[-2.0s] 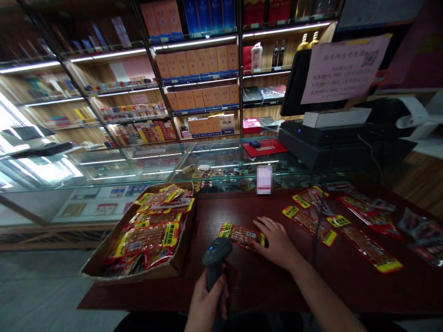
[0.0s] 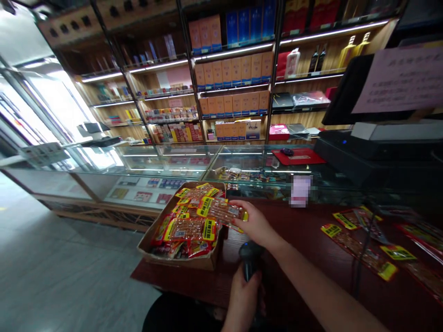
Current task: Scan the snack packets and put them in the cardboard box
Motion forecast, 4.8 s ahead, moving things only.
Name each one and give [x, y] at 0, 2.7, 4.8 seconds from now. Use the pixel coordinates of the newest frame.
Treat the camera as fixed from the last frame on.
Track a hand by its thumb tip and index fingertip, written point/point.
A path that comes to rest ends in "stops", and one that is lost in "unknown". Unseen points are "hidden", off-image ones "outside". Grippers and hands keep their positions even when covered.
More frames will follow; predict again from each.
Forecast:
dark gray handheld barcode scanner: [250, 260] [262, 260] hidden
yellow-ended spicy strip packet: [222, 211] [197, 217] hidden
long yellow-ended spicy strip packet: [356, 249] [287, 232] [196, 210]
yellow and red spicy strip packet: [355, 218] [355, 218] [315, 231]
left hand: [261, 267]/[259, 268] [273, 272]/[267, 269] unknown
right hand: [236, 220]/[231, 204] [305, 234]/[297, 219] [316, 234]/[316, 219]

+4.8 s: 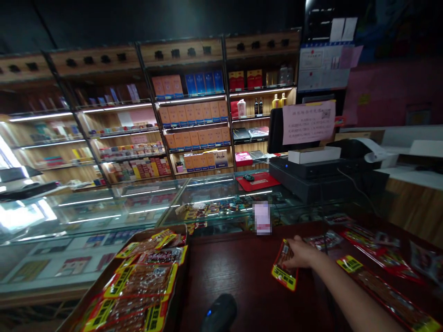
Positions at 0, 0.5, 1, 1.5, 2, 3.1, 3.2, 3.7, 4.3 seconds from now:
dark gray handheld barcode scanner: hidden hidden [241, 331] outside outside outside [221, 323] stops
yellow and red spicy strip packet: [287, 264] [280, 275] [264, 280] [262, 281] [261, 282] [122, 313] [109, 325] outside outside
small clear and red snack packet: [325, 242] [325, 242] [325, 242] [325, 242] [325, 242] [325, 242] [325, 242] [325, 242] [277, 275]
right hand: [287, 268]/[284, 248] [280, 261]/[283, 257] [274, 279]/[270, 269] [275, 279]/[268, 262] [275, 279]/[268, 264] [144, 287]/[131, 281] [141, 296]/[125, 293] [248, 239]/[245, 228] [277, 272]/[274, 257]

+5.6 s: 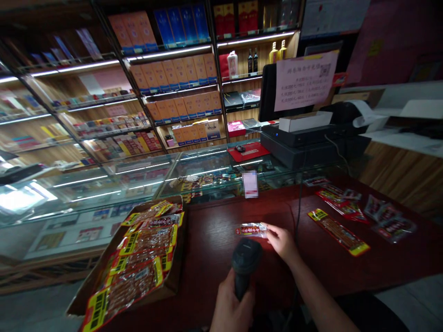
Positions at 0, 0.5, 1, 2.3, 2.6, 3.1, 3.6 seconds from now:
dark gray handheld barcode scanner: [245, 264] [246, 261] [248, 251] [209, 264] [208, 265] [205, 261] [209, 259]
small clear and red snack packet: [252, 230] [252, 231] [252, 229] [199, 205] [152, 197] hidden hidden
left hand: [255, 286]/[252, 283] [255, 281]/[253, 277] [255, 269]/[255, 265] [213, 270]/[219, 268] [212, 270]/[221, 266] [213, 266]/[219, 270] [216, 266]/[219, 264]
right hand: [266, 231]/[260, 224] [266, 231]/[260, 224] [267, 232]/[260, 224] [215, 205]/[215, 195] [167, 195]/[158, 190] [240, 201]/[237, 192] [322, 222]/[335, 222]

